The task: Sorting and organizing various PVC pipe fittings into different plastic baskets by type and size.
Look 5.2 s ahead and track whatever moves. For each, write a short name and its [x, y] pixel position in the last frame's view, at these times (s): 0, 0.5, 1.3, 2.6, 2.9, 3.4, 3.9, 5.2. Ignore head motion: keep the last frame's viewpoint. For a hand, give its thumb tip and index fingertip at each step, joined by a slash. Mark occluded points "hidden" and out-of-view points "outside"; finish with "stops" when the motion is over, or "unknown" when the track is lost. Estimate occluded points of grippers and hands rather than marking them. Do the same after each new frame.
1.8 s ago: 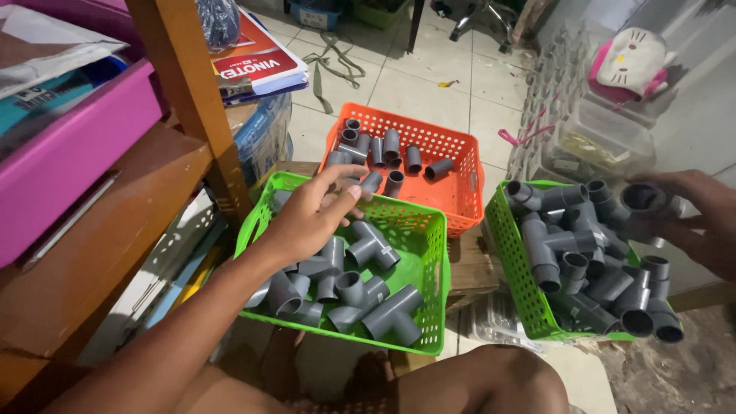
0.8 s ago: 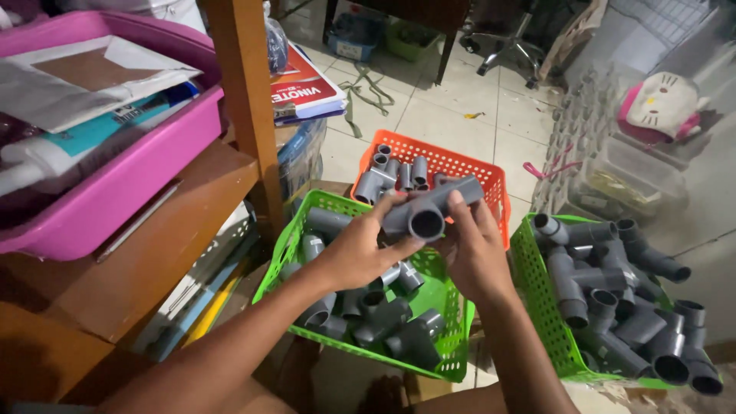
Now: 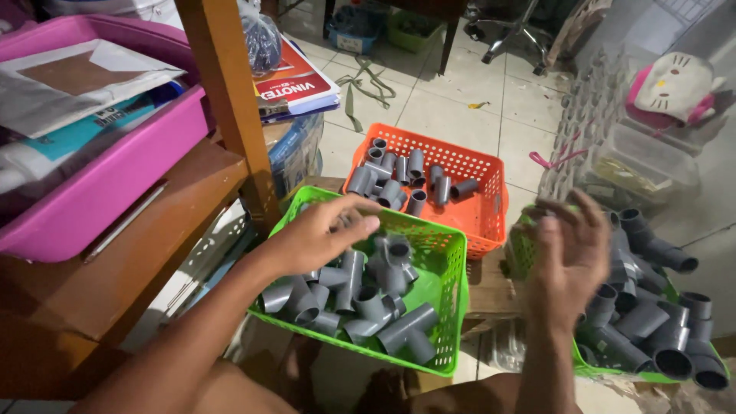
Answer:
gray PVC tee fitting: [576, 225] [576, 225] [575, 223] [387, 235] [378, 231] [390, 309] [372, 336] [375, 240]
short gray PVC pipe: hidden hidden hidden [429, 233] [429, 231] [440, 209] stops
short gray PVC pipe: [542, 216] [542, 216] [542, 217] [381, 190] [374, 186] [419, 260] [456, 234] [420, 204]
left hand: [372, 224]/[379, 212] [383, 248]/[385, 234] [390, 258]/[390, 247] [386, 220]/[396, 224] [381, 209]/[381, 222] [407, 284]/[395, 299] [385, 308]/[372, 325] [390, 264]/[392, 257]
right hand: [548, 219]/[577, 195] [706, 299]/outside [573, 231]/[581, 198] [414, 239]/[412, 215] [451, 234]/[445, 231] [418, 267]/[402, 249] [478, 221]/[451, 214] [653, 240]/[648, 219]

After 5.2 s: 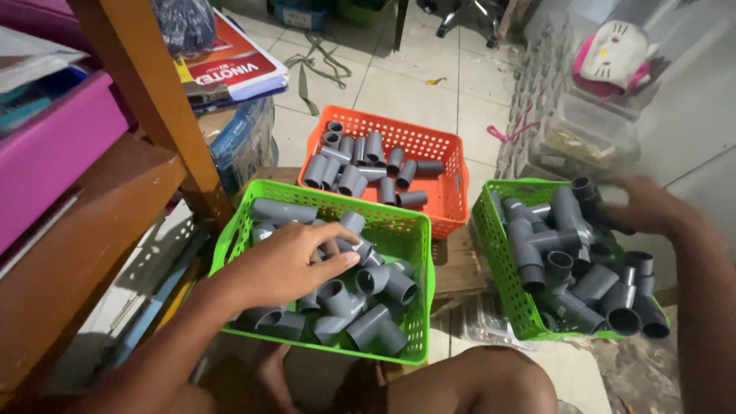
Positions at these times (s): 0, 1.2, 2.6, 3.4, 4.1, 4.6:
gray PVC tee fitting: [600, 209] [360, 249] [378, 303] [376, 250] [418, 215] [526, 179]
short gray PVC pipe: hidden hidden [343, 291] [342, 261] [381, 229] [374, 230]
left hand: [355, 256]/[357, 248] [337, 225]/[356, 215] [372, 302]/[354, 318] [358, 283]/[352, 278] [389, 226]/[393, 237] [361, 228]/[374, 254]
right hand: [606, 204]/[601, 183] [386, 258]/[370, 235] [393, 241]/[372, 224] [412, 239]/[401, 204] [452, 212]/[439, 202] [547, 203]/[546, 184]

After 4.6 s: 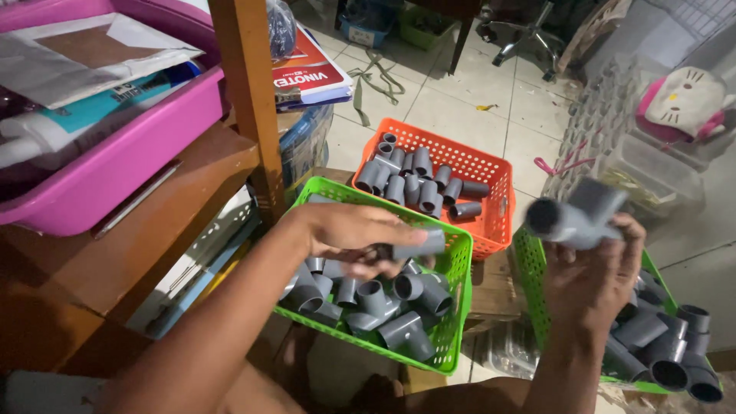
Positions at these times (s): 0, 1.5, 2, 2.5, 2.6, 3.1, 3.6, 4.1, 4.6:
gray PVC tee fitting: [581, 216] [430, 254] stops
gray PVC tee fitting: [696, 348] [696, 348] [696, 348] [696, 348] [697, 358] [692, 348] [701, 358] [730, 355] [495, 260]
short gray PVC pipe: [419, 244] [448, 212] stops
short gray PVC pipe: hidden hidden hidden hidden hidden hidden hidden outside [545, 282]
left hand: [418, 238]/[423, 265] [423, 246]/[428, 243] [437, 305]/[438, 295] [440, 302]/[432, 297] [439, 304]/[433, 297] [438, 303]/[429, 297] [433, 297]/[426, 291] [430, 291]/[419, 286] [423, 234]/[421, 217]
right hand: [602, 242]/[601, 224] [464, 267]/[464, 244] [469, 269]/[469, 253] [688, 371]/[711, 352] [673, 376]/[694, 359] [692, 372]/[683, 363] [686, 364]/[718, 362] outside [512, 275]/[514, 248]

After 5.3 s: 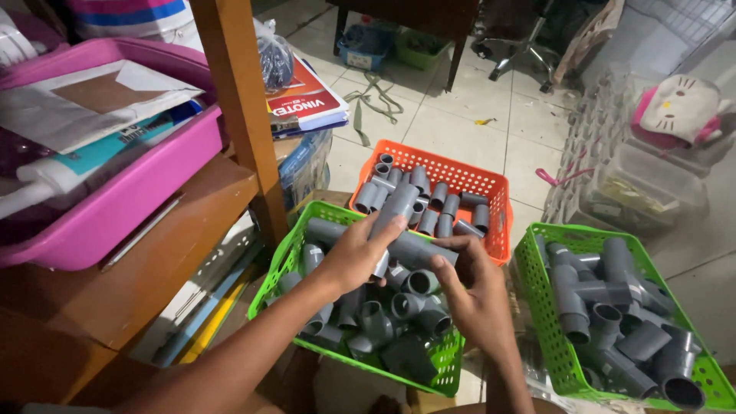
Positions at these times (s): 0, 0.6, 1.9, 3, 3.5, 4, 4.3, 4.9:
gray PVC tee fitting: [393, 233] [395, 246] [419, 288] [443, 268] stops
gray PVC tee fitting: [675, 368] [675, 368] [675, 368] [675, 368] [675, 368] [679, 368] [712, 366] [587, 310]
short gray PVC pipe: [438, 258] [469, 249] hidden hidden hidden hidden hidden hidden
left hand: [404, 219]/[410, 232] [407, 231]/[401, 244] [419, 308]/[419, 290] [404, 266]/[408, 252] [408, 280]/[409, 271] [410, 283]/[412, 275] [410, 282]/[413, 274] [431, 273]/[441, 269]
right hand: [438, 258]/[435, 251] [490, 241]/[485, 251] [434, 279]/[424, 250] [524, 266]/[518, 257] [670, 322]/[690, 314] [685, 333]/[684, 340] [733, 381]/[726, 336] [645, 271]/[602, 251]

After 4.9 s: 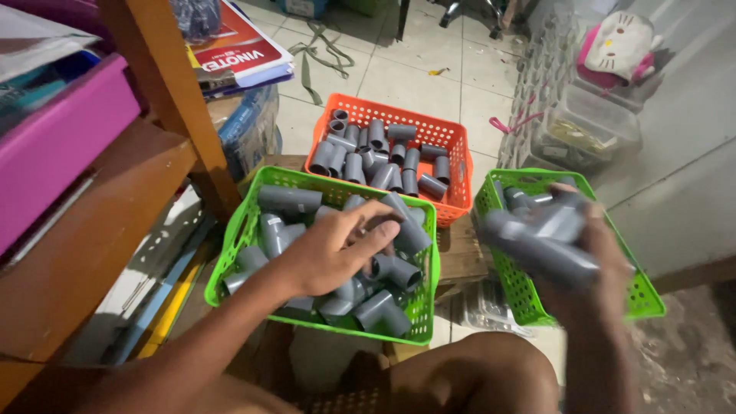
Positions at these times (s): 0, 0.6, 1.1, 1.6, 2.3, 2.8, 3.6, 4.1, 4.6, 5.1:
gray PVC tee fitting: [543, 247] [333, 186] [359, 242] [367, 312] stops
gray PVC tee fitting: [529, 233] [529, 233] [529, 233] [529, 233] [529, 233] [529, 233] [529, 233] [529, 233] [526, 234] [514, 228]
short gray PVC pipe: [568, 209] [443, 192] [390, 154] stops
short gray PVC pipe: hidden [585, 267] [585, 267] [585, 267] [591, 267] [649, 263] [421, 164] stops
left hand: [392, 229]/[402, 224] [344, 165]/[344, 179] [361, 246]/[349, 222] [362, 257]/[366, 242] [384, 279]/[384, 267] [384, 278]/[383, 263] [378, 269]/[377, 256] [379, 273]/[378, 260] stops
right hand: [594, 205]/[554, 190] [453, 193]/[464, 172] [463, 202]/[476, 170] [618, 243]/[635, 229] [590, 290]/[589, 284] [660, 268]/[669, 262] [564, 193]/[596, 168] [554, 208]/[570, 201] [547, 246]/[557, 230] [529, 244]/[538, 221]

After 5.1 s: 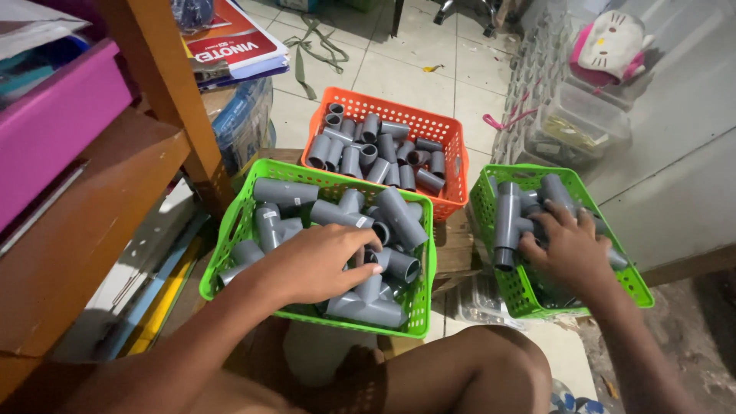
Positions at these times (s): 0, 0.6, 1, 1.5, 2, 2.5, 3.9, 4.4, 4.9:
gray PVC tee fitting: [511, 222] [515, 220] [508, 221] [552, 193] [365, 193] [368, 211] [409, 217] [473, 210] [458, 222]
left hand: [377, 269]/[375, 254] [377, 272]/[376, 256] [377, 271]/[375, 254] [377, 268]/[374, 250] [365, 186]/[370, 187] [357, 207]/[358, 206] [373, 193]/[385, 225] [344, 147]/[373, 135] [299, 136]/[321, 127]
right hand: [524, 239]/[533, 216] [515, 237]/[526, 222] [516, 241]/[526, 220] [554, 213]/[566, 210] [401, 210]/[395, 187] [460, 168]/[507, 144] [450, 178]/[430, 186] [506, 173]/[482, 180] [486, 183]/[465, 188]

